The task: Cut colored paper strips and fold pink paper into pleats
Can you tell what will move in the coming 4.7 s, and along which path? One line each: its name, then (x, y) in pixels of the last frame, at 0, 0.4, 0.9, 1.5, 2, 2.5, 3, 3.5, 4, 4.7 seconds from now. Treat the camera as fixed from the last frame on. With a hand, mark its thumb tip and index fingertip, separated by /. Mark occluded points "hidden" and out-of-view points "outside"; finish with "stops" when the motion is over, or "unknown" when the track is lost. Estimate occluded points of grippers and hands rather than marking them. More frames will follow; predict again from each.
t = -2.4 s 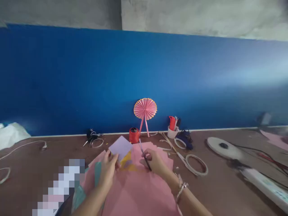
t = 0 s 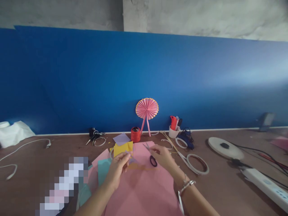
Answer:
thin purple paper strip: (132, 157) (134, 161) (139, 171) (140, 172) (129, 172) stops
left hand: (131, 154)/(133, 156) (135, 161)/(136, 161) (133, 192)/(137, 178) (126, 188)/(134, 178) (127, 193)/(133, 185) (127, 194)/(132, 186) (126, 196)/(132, 188) stops
right hand: (151, 152)/(148, 153) (145, 151)/(146, 157) (145, 172)/(146, 176) (150, 173)/(152, 178) (137, 166)/(135, 172) stops

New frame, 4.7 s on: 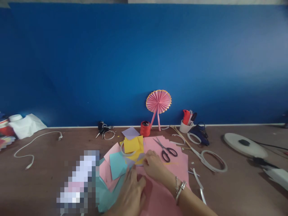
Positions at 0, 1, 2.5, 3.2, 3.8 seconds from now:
left hand: (138, 191)/(144, 182) (139, 191)/(144, 186) (137, 192)/(144, 187) (141, 187)/(146, 184) (128, 145)/(132, 144)
right hand: (148, 161)/(145, 166) (152, 161)/(152, 164) (150, 160)/(153, 160) (169, 152)/(169, 150) (172, 148)/(167, 142)

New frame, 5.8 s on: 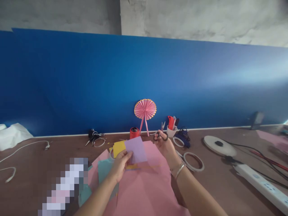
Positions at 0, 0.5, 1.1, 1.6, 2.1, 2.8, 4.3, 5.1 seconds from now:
black-handled scissors: (162, 133) (169, 122) (162, 115) (160, 114) (158, 112) (148, 162) stops
purple paper square: (136, 151) (151, 197) (159, 200) (153, 190) (153, 185) (130, 146) (132, 147) (132, 147)
left hand: (133, 151)/(134, 150) (150, 198)/(153, 197) (153, 205)/(161, 204) (151, 187)/(161, 185) (151, 179)/(157, 180) (129, 147)/(129, 147) (130, 149)/(131, 150) (130, 149)/(131, 150)
right hand: (157, 134)/(158, 134) (165, 119)/(166, 121) (156, 114)/(160, 113) (154, 115)/(158, 113) (151, 114)/(155, 111) (143, 167)/(143, 164) stops

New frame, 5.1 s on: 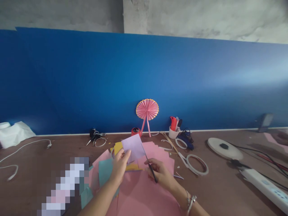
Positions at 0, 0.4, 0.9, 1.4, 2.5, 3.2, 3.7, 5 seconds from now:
purple paper square: (134, 148) (133, 148) (133, 148) (133, 148) (139, 153) (139, 153) (140, 154) (126, 152)
left hand: (131, 150)/(132, 151) (131, 150)/(131, 151) (131, 150)/(132, 150) (131, 150)/(132, 149) (138, 154)/(137, 153) (138, 154)/(138, 152) (139, 155)/(139, 153) (122, 154)/(119, 144)
right hand: (145, 169)/(144, 165) (145, 168)/(144, 165) (145, 169)/(144, 164) (145, 169)/(145, 165) (145, 166)/(147, 166) (145, 164)/(146, 165) (145, 165)/(147, 164) (148, 165)/(150, 161)

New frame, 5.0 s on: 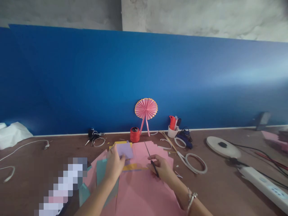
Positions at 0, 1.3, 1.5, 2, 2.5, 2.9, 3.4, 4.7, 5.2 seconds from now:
black-handled scissors: (152, 162) (167, 154) stops
thin purple paper strip: (147, 149) (152, 159) (152, 159) (152, 159) (150, 161) (144, 162) (144, 164) (144, 170) (145, 171)
left hand: (121, 154)/(118, 144) (151, 192)/(156, 188) unknown
right hand: (147, 165)/(149, 161) (159, 162)/(159, 165) (159, 162)/(158, 165) (157, 161)/(156, 163) (156, 160)/(155, 163) (151, 161)/(150, 165) (149, 162)/(149, 167) (152, 166)/(151, 170) (153, 166)/(152, 170)

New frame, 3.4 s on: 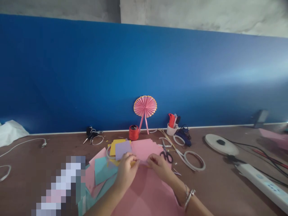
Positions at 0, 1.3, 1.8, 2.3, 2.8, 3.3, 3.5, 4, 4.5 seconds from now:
thin purple paper strip: (143, 161) (143, 168) (144, 168) (146, 168) (148, 168) (148, 168) (148, 168) (148, 168) (144, 169)
left hand: (136, 160)/(138, 162) (134, 170)/(138, 174) (133, 178)/(141, 173) (134, 180)/(141, 172) (134, 180)/(140, 172) (134, 179)/(140, 173) (134, 180)/(140, 173) (134, 180)/(140, 171) (135, 177)/(139, 172)
right hand: (148, 160)/(148, 164) (151, 163)/(150, 168) (151, 164)/(151, 168) (152, 164)/(155, 168) (159, 164)/(160, 166) (160, 164)/(160, 166) (160, 164)/(160, 165) (161, 165)/(161, 165) (155, 171)/(145, 170)

